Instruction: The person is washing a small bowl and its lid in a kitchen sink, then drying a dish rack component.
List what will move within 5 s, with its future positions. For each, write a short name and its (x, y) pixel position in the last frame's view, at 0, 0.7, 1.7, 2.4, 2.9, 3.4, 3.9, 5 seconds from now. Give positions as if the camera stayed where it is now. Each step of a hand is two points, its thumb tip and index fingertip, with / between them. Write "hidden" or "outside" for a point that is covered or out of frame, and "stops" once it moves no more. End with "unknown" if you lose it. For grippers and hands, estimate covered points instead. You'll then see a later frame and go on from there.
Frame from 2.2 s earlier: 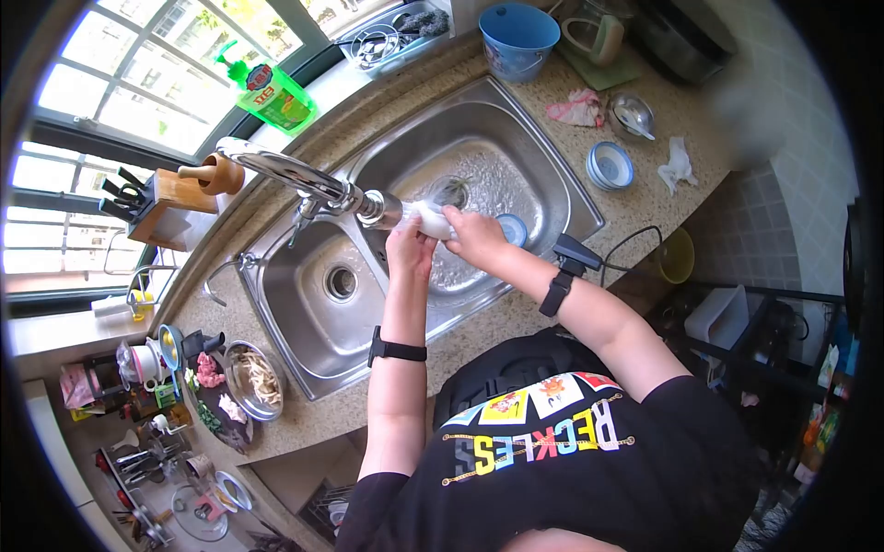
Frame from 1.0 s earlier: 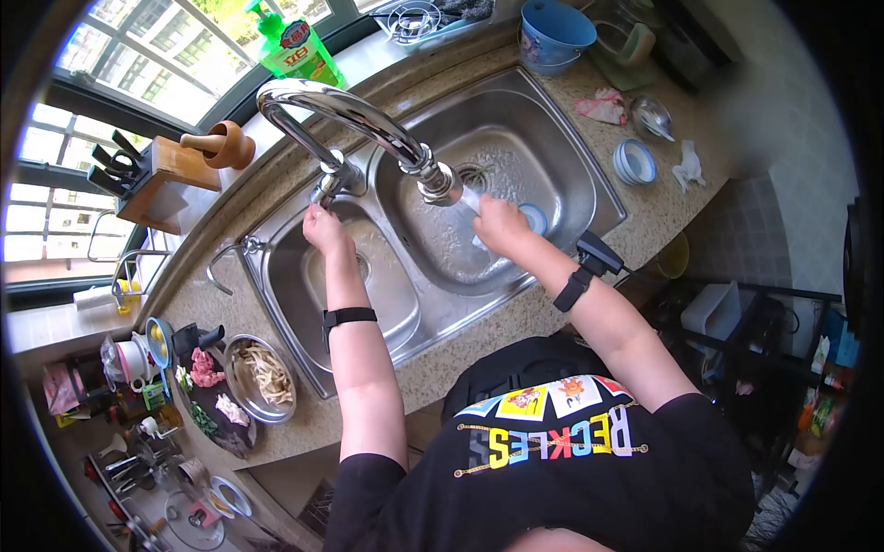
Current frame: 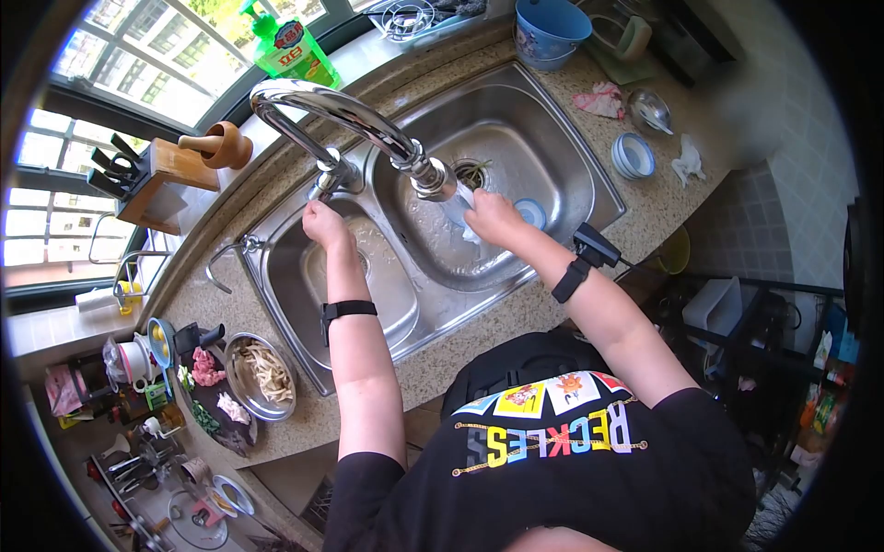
small blue-and-white bowl: (460, 206) (466, 202) (460, 219) (462, 225) (456, 211) (457, 202) (453, 217) (503, 219)
white dishcloth: (471, 235) (485, 236) (497, 204) (458, 209) (514, 225) (455, 238) (487, 216) (550, 219)
left hand: (312, 198)/(319, 196) (438, 199)/(463, 202) (451, 223)/(449, 203) (448, 207)/(458, 211) (442, 201)/(445, 193) (460, 205)/(468, 201) (460, 211)/(470, 209) (492, 224)/(497, 204)
right hand: (471, 207)/(478, 200) (484, 210)/(488, 199) (492, 193)/(498, 185) (459, 209)/(461, 199) (518, 219)/(519, 213) (463, 233)/(457, 223) (483, 217)/(480, 213) (549, 215)/(548, 211)

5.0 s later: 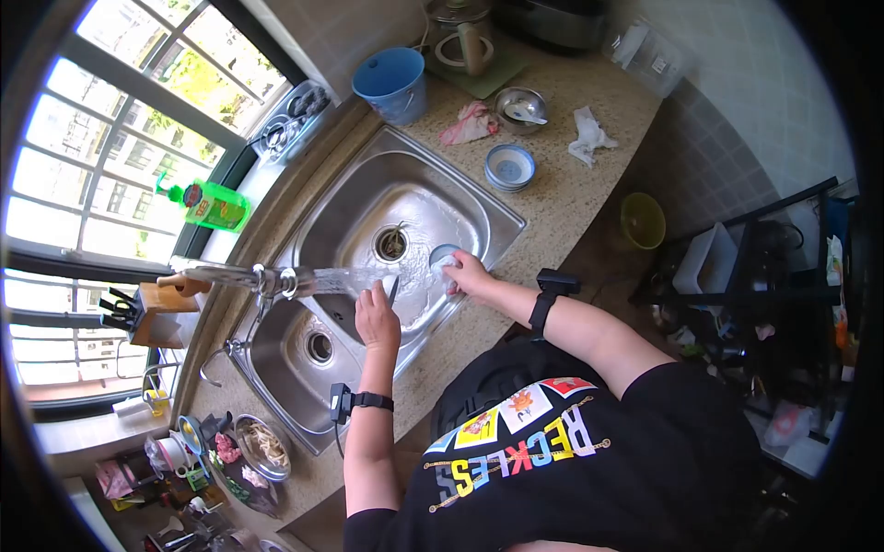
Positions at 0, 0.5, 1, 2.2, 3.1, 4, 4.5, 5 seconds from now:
small blue-and-white bowl: (388, 288) (497, 164) (515, 164) stops
small blue-and-white bowl: (445, 259) (445, 259) hidden (454, 265) (359, 282) (358, 294) (368, 298) (365, 285)
white dishcloth: (446, 268) hidden hidden (484, 243) (373, 267) (369, 300) (372, 300) (359, 305)
left hand: (382, 295)/(379, 278) (480, 162)/(480, 162) (500, 160)/(487, 151) (443, 265)/(439, 273) (341, 279)/(350, 274) (343, 284)/(352, 278) (350, 291)/(352, 288) (370, 283)/(374, 279)
right hand: (443, 265)/(444, 261) (447, 267)/(446, 267) (457, 263)/(454, 265) (483, 236)/(479, 235) (374, 253)/(372, 257) (354, 296)/(356, 292) (378, 304)/(377, 298) (364, 303)/(355, 292)

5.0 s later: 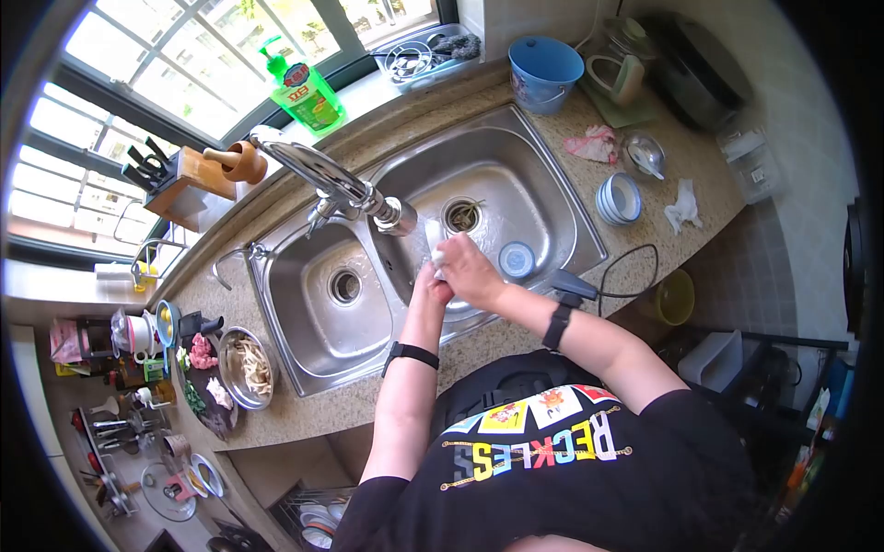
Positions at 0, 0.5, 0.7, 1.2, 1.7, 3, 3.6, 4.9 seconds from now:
small blue-and-white bowl: (435, 241) (445, 263) (436, 251) (417, 250) (426, 240) (431, 231) (438, 256) (443, 240)
white dishcloth: (439, 262) (447, 231) (451, 230) (428, 227) (440, 218) (453, 248) (457, 247) (456, 265)
left hand: (443, 243)/(449, 240) (457, 256)/(462, 256) (444, 239)/(454, 242) (433, 224)/(444, 223) (437, 218)/(447, 217) (433, 212)/(441, 212) (442, 235)/(449, 230) (441, 224)/(440, 217)
right hand: (445, 262)/(442, 247) (439, 225)/(437, 238) (445, 222)/(444, 233) (425, 232)/(432, 221) (438, 215)/(442, 211) (449, 229)/(441, 227) (449, 229)/(443, 231) (453, 241)/(445, 242)

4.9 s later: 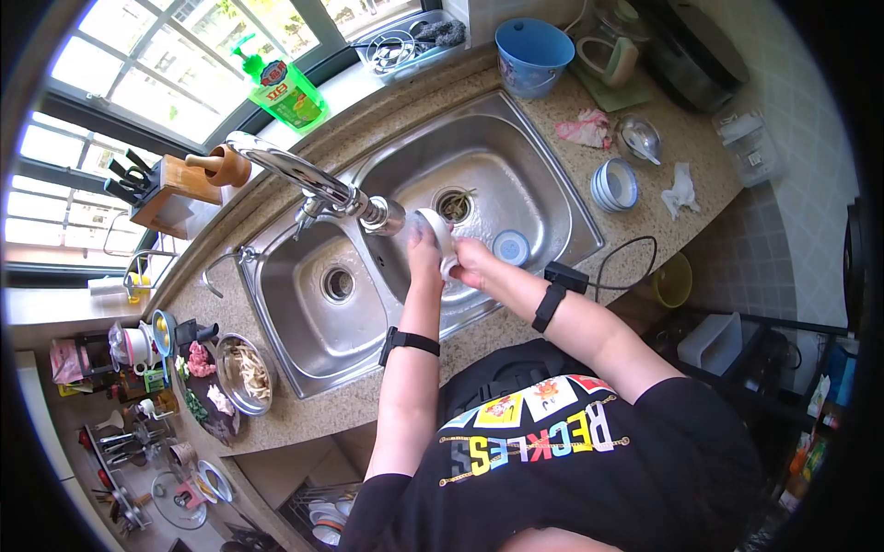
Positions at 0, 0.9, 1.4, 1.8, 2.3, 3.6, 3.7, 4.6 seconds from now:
small blue-and-white bowl: (434, 235) (433, 240) (438, 251) (413, 229) (404, 220) (456, 258) (470, 246) (626, 181)
white dishcloth: (449, 259) (436, 235) (442, 256) (494, 259) (510, 262) (534, 249) (531, 249) hidden
left hand: (431, 219)/(430, 210) (419, 230)/(423, 233) (415, 234)/(420, 236) (405, 224)/(407, 215) (414, 210)/(424, 206) (454, 253)/(451, 251) (466, 240)/(464, 235) (624, 166)/(620, 153)
right hand: (444, 235)/(437, 236) (432, 244)/(434, 234) (443, 260)/(444, 257) (503, 260)/(496, 249) (510, 266)/(510, 255) (532, 251)/(532, 238) (531, 251)/(531, 240) (542, 249)/(534, 238)

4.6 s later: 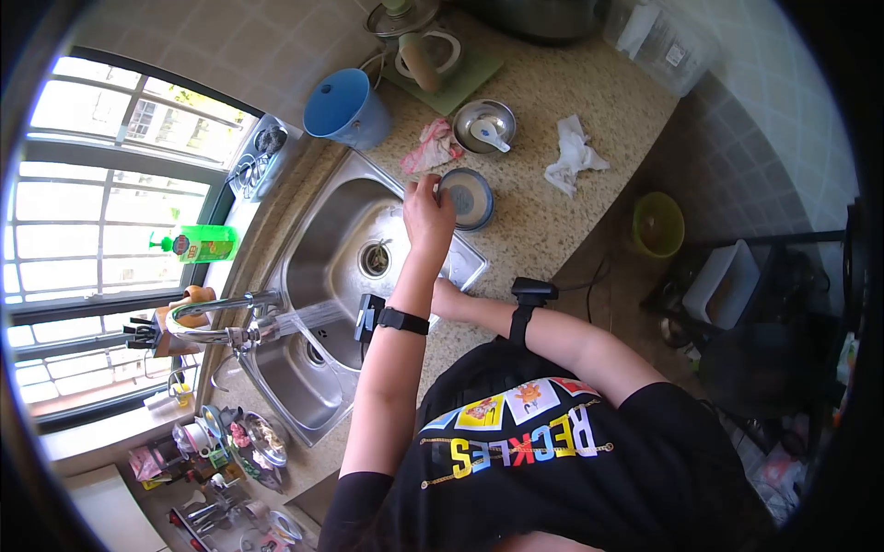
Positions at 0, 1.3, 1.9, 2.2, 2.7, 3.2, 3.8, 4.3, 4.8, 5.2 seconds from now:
small blue-and-white bowl: hidden (379, 287) (317, 323) (313, 330) (313, 328) (324, 333) (307, 320) (312, 336) (267, 349) (301, 333)
white dishcloth: hidden (422, 281) (331, 301) (320, 320) (326, 322) (316, 329) (303, 338) (329, 296) (308, 347) (299, 319)
left hand: (444, 189)/(437, 176) (379, 293)/(377, 289) (310, 312)/(318, 305) (308, 315)/(316, 311) (307, 313)/(318, 311) (322, 317)/(325, 314) (329, 311)/(329, 306) (317, 307)/(323, 301) (279, 336)/(287, 331) (319, 308)/(323, 302)
right hand: (413, 297)/(407, 287) (419, 282)/(418, 275) (331, 305)/(328, 292) (322, 331)/(324, 327) (327, 323)/(326, 318) (350, 321)/(351, 320) (310, 341)/(305, 336) (324, 298)/(329, 299) (301, 330)/(300, 320) (297, 314)/(301, 306)

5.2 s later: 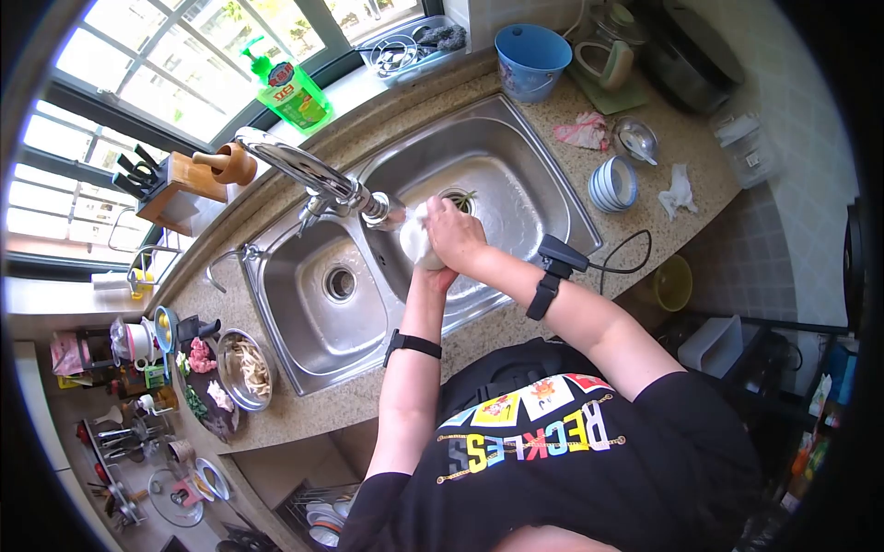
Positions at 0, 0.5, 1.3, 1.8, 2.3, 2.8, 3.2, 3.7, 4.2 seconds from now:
small blue-and-white bowl: (416, 239) (417, 219) (435, 240) (440, 246) (414, 209) (382, 236) (329, 258) (324, 238) (416, 239)
white dishcloth: (424, 221) (460, 237) (438, 256) (439, 253) (473, 243) (440, 234) (408, 233) (427, 236) (494, 252)
left hand: (432, 222)/(443, 217) (423, 204)/(427, 202) (417, 222)/(427, 227) (423, 225)/(431, 228) (402, 202)/(407, 194) (371, 239)/(369, 220) (308, 252)/(309, 240) (307, 229)/(309, 219) (409, 241)/(416, 226)
right hand: (427, 213)/(434, 206) (461, 242)/(466, 236) (428, 250)/(436, 248) (453, 251)/(451, 251) (475, 249)/(476, 241) (439, 224)/(431, 224) (402, 203)/(390, 208) (423, 215)/(420, 213) (485, 237)/(482, 237)

